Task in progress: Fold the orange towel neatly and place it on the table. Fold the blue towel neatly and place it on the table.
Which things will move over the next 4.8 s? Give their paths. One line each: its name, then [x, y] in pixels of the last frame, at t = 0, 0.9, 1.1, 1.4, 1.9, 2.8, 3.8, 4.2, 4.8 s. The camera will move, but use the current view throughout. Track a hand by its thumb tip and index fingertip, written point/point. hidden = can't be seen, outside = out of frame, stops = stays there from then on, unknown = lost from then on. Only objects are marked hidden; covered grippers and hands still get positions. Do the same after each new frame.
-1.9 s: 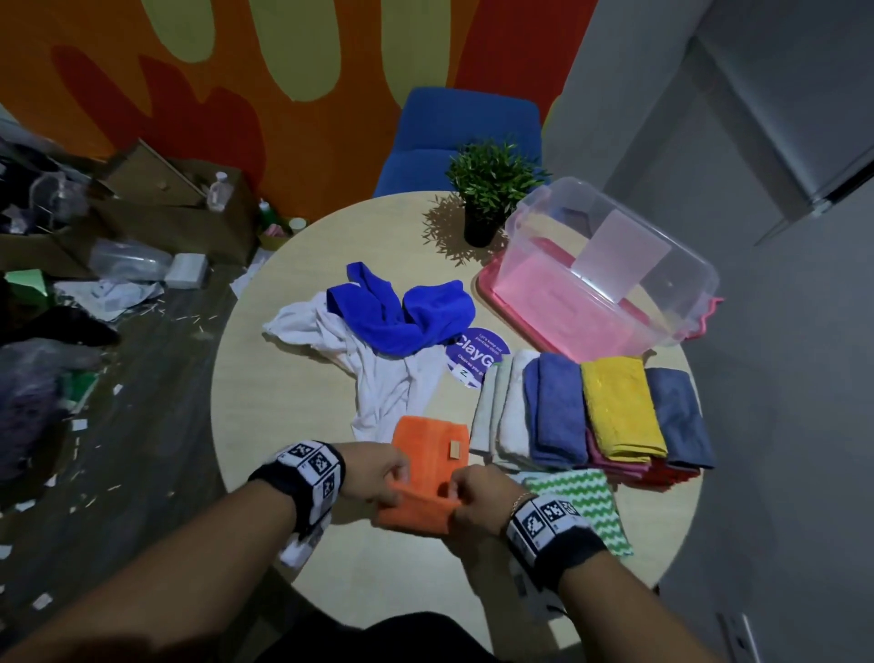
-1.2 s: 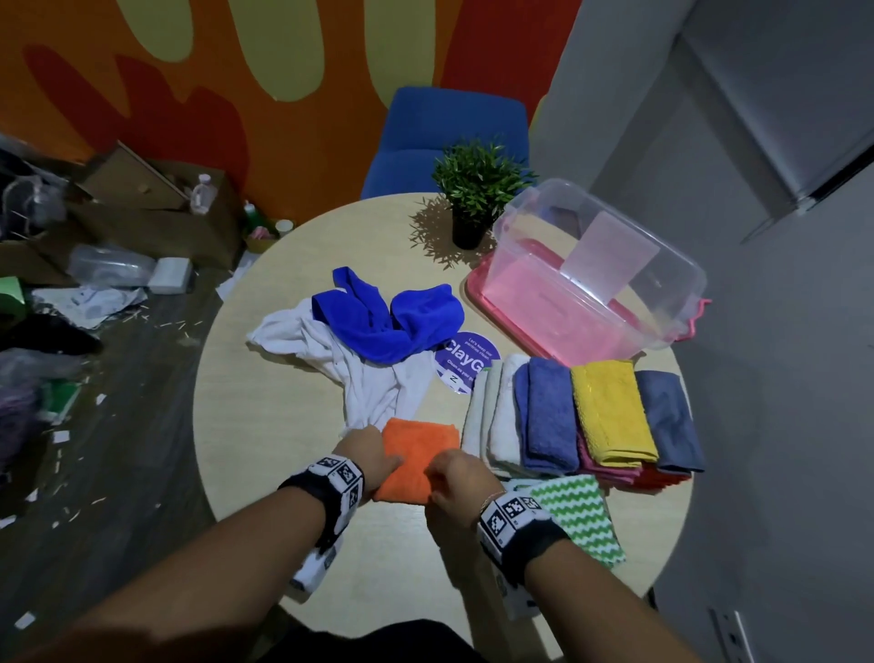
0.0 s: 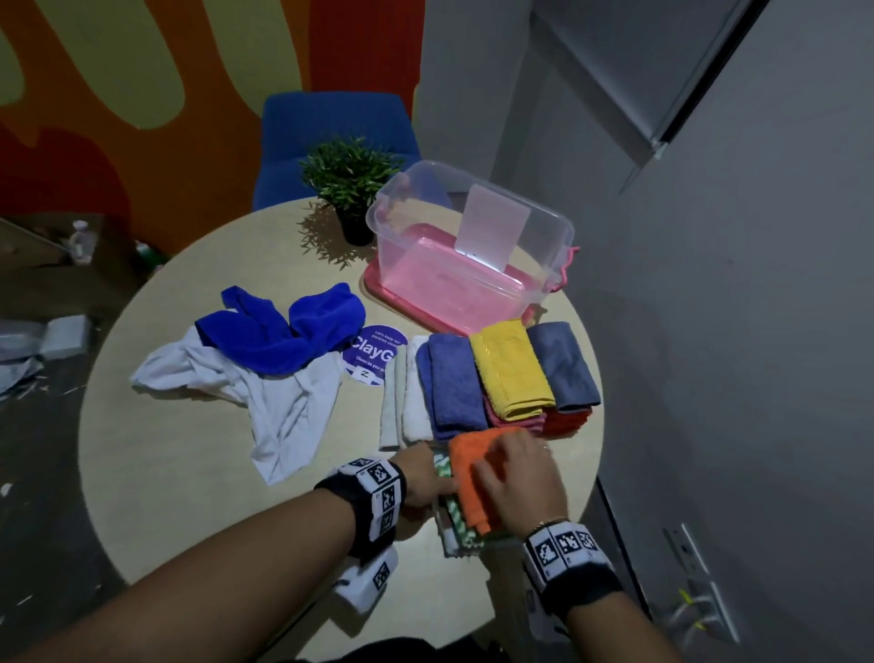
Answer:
orange towel: [478, 474] [374, 513] stops
bright blue towel: [280, 332] [284, 327] [295, 323] [310, 356] [332, 383] [325, 345] [304, 290] [284, 295] [259, 283]
left hand: [459, 482]/[438, 488] [282, 357]/[279, 357] [278, 311]/[291, 293] [314, 308]/[329, 286] [270, 353]/[264, 380] [197, 283]/[224, 295] [122, 230]/[118, 205] [106, 236]/[105, 232] [83, 239]/[92, 226]
right hand: [477, 461]/[492, 452] [385, 430]/[398, 441] [372, 401]/[374, 390] [314, 340]/[355, 253] [332, 309]/[336, 299] [399, 277]/[403, 278] [419, 228]/[415, 199] [410, 235]/[407, 210] [390, 269]/[378, 261]

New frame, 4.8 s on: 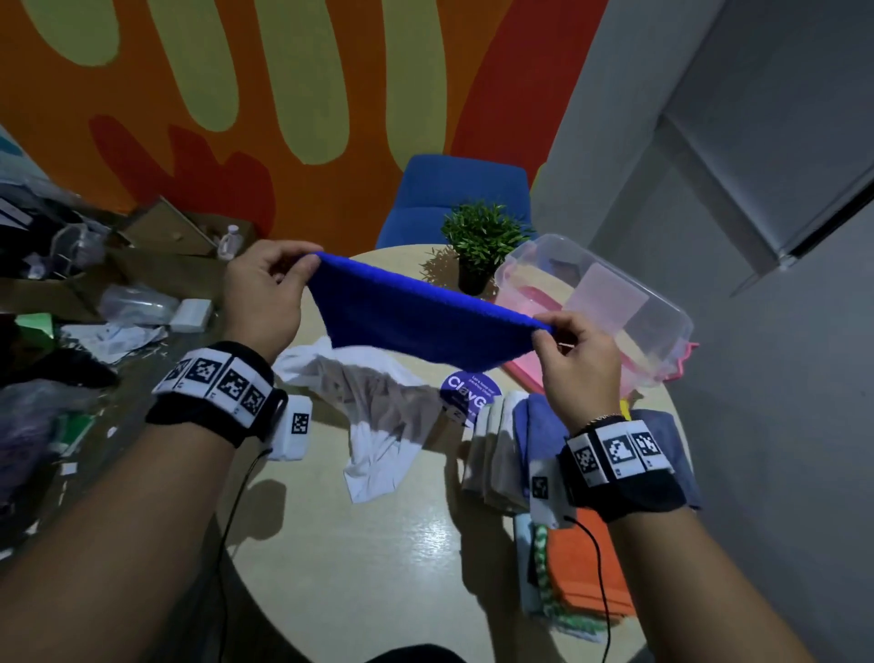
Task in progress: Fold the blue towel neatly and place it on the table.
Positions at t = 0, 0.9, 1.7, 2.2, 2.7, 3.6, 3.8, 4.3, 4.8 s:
bright blue towel: [423, 317] [396, 454] [400, 417] [390, 543] [394, 516] [440, 434] [452, 387] [434, 495] [429, 481]
left hand: [312, 257]/[322, 249] [293, 466]/[296, 465] [310, 348]/[322, 348] [287, 553]/[287, 556] [329, 484]/[314, 471] [424, 439]/[432, 389] [429, 403]/[430, 391] [413, 527]/[404, 530] [409, 476]/[385, 469]
right hand: [539, 330]/[534, 322] [490, 496]/[490, 504] [535, 396]/[525, 387] [486, 567]/[481, 577] [481, 497]/[491, 491] [447, 421]/[447, 393] [461, 385]/[457, 360] [448, 524]/[445, 502] [448, 514]/[448, 494]

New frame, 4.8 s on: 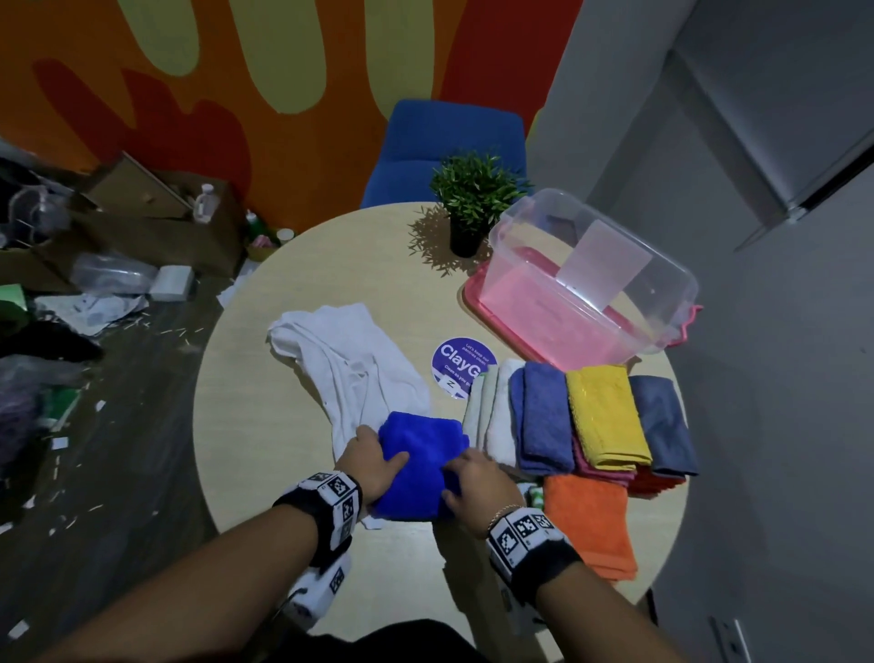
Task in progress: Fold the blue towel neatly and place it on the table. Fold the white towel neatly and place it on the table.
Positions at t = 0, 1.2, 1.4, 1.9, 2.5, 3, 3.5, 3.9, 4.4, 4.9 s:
bright blue towel: [421, 466] [632, 540] [631, 548] [620, 537] [611, 543] stops
large thin white towel: [351, 366] [351, 366] [351, 366] [351, 366] [352, 364] [438, 319] [442, 325] [440, 286] [482, 167] [464, 137]
left hand: [402, 449]/[377, 443] [580, 499]/[554, 508] [570, 510]/[545, 519] [462, 463]/[466, 465] [410, 399]/[410, 404] [448, 365]/[441, 268] [403, 176]/[439, 188] [359, 120]/[394, 141] outside outside
right hand: [443, 487]/[442, 466] [627, 504]/[648, 486] [612, 495]/[632, 492] [551, 518]/[568, 486] [470, 458]/[476, 427] [465, 278]/[471, 277] [518, 273]/[499, 335] [568, 209]/[557, 217] outside outside

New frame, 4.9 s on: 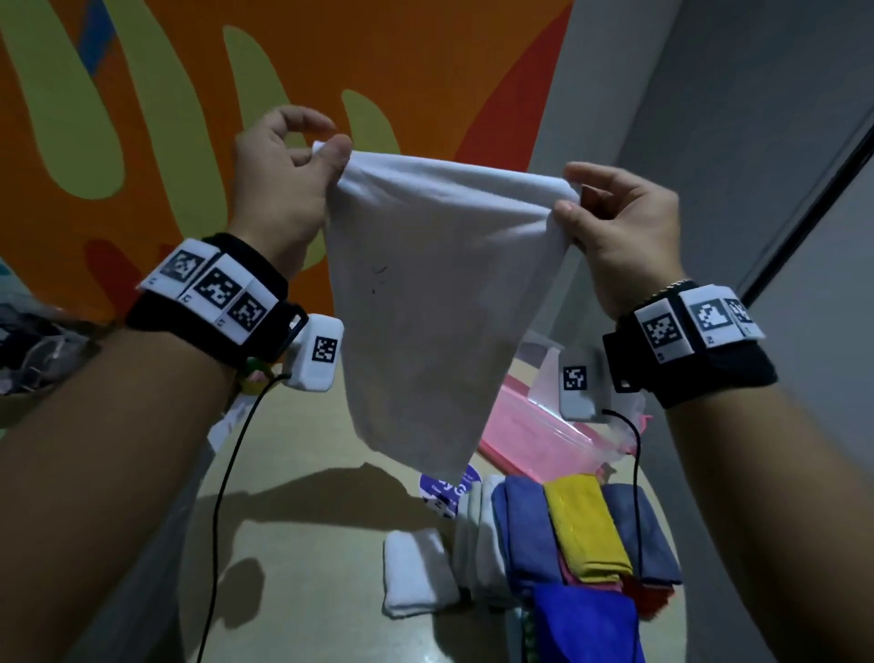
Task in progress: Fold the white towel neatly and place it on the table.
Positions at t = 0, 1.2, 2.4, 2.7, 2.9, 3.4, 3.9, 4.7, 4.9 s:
large thin white towel: [434, 301] [409, 377] [396, 595] [390, 606] [390, 610] [394, 555] [396, 430] [386, 602] [387, 588]
left hand: [348, 139]/[334, 130] [313, 217]/[320, 219] outside [341, 513]/[348, 501] [349, 523]/[347, 490] [393, 484]/[401, 485] [342, 394]/[349, 392] [327, 562]/[335, 568] [326, 549]/[337, 552]
right hand: [553, 206]/[564, 171] [538, 260]/[529, 251] outside [450, 605]/[455, 608] [438, 576]/[439, 581] [400, 527]/[405, 477] [461, 424]/[469, 423] [463, 562]/[454, 552] [458, 526]/[452, 520]

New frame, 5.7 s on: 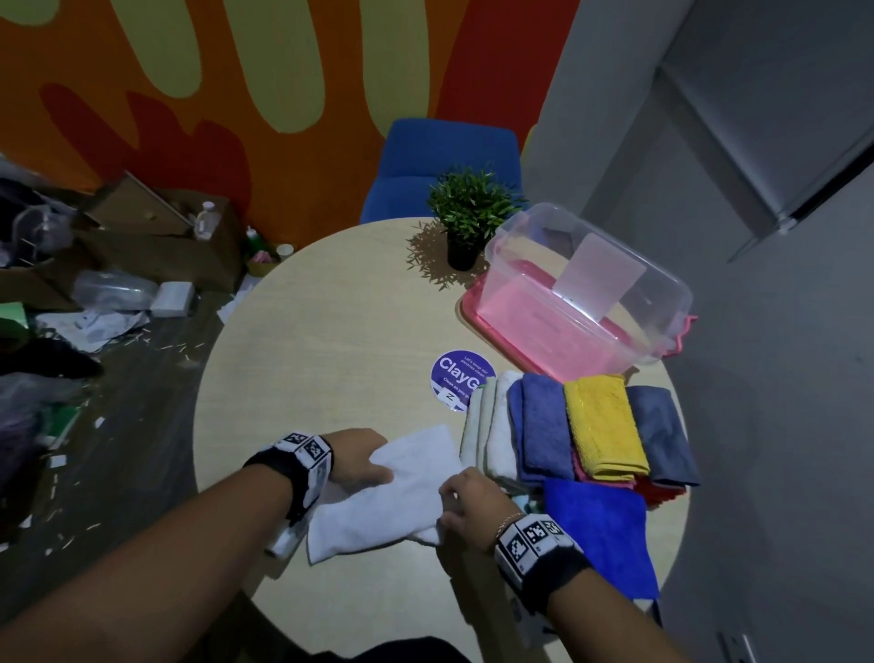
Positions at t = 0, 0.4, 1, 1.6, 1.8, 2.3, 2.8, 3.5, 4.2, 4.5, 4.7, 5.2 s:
large thin white towel: [392, 495] [384, 488] [388, 455] [427, 374] [420, 316] [408, 322] [413, 439] [419, 453] [436, 418] [454, 420] [457, 418] [480, 420]
left hand: [395, 472]/[384, 469] [422, 432]/[414, 441] [430, 417]/[432, 410] [369, 329]/[367, 331] [344, 257]/[355, 258] [331, 223]/[338, 218] [346, 395]/[345, 398] [404, 434]/[406, 415] [422, 382]/[442, 379] [436, 390]/[454, 375] [446, 384]/[465, 364] [452, 380]/[436, 384]
right hand: [442, 511]/[441, 486] [419, 440]/[426, 406] [444, 421]/[433, 388] [486, 314]/[481, 309] [504, 266]/[491, 257] [513, 264]/[505, 256] [478, 399]/[469, 396] [446, 479]/[451, 481] [469, 391]/[453, 401] [476, 397]/[499, 379] [493, 379]/[493, 375] [504, 405]/[520, 366]

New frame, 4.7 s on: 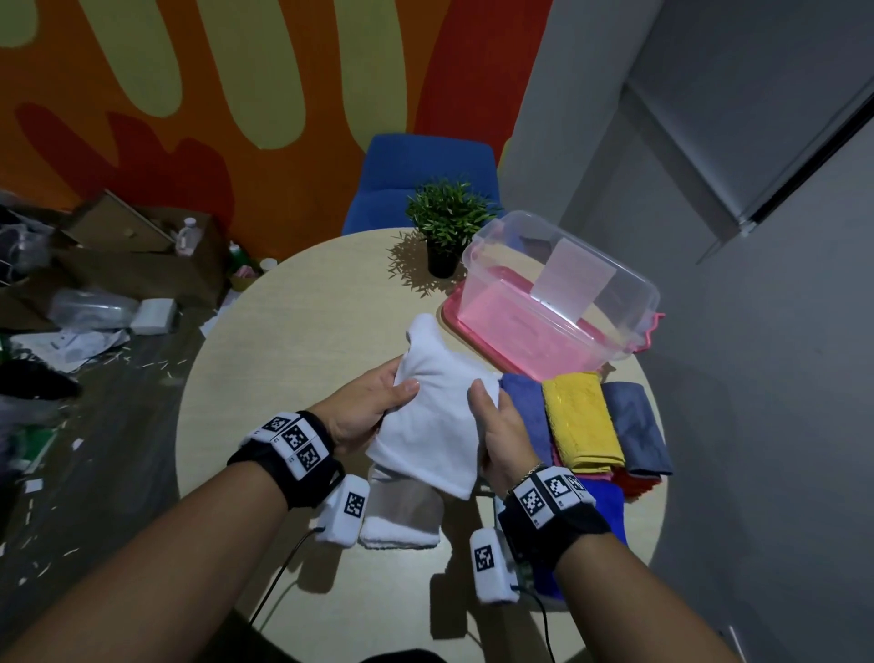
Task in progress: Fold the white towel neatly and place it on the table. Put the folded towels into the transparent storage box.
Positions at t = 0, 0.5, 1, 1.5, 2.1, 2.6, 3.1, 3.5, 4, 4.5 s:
large thin white towel: [434, 413] [460, 415] [500, 411] [553, 489] [591, 519] [616, 534] stops
small white terry towel: [403, 513] [403, 513] [403, 513] [403, 513] [403, 513] [409, 514] [401, 503] [404, 505] [463, 463] [593, 498]
left hand: [424, 383]/[443, 364] [431, 379]/[415, 383] [455, 375]/[459, 370] [516, 445]/[499, 430] [529, 513]/[501, 529] [399, 503]/[400, 467] [395, 501]/[390, 452] [402, 508]/[402, 486] [473, 453]/[469, 427] [576, 507]/[556, 458]
right hand: [470, 376]/[472, 375] [482, 402]/[497, 365] [519, 400]/[525, 372] [558, 477]/[572, 437] [537, 510]/[572, 490] [530, 459]/[546, 473] [437, 494]/[443, 477] [413, 523]/[427, 481] [475, 456]/[475, 439] [605, 505]/[624, 479]

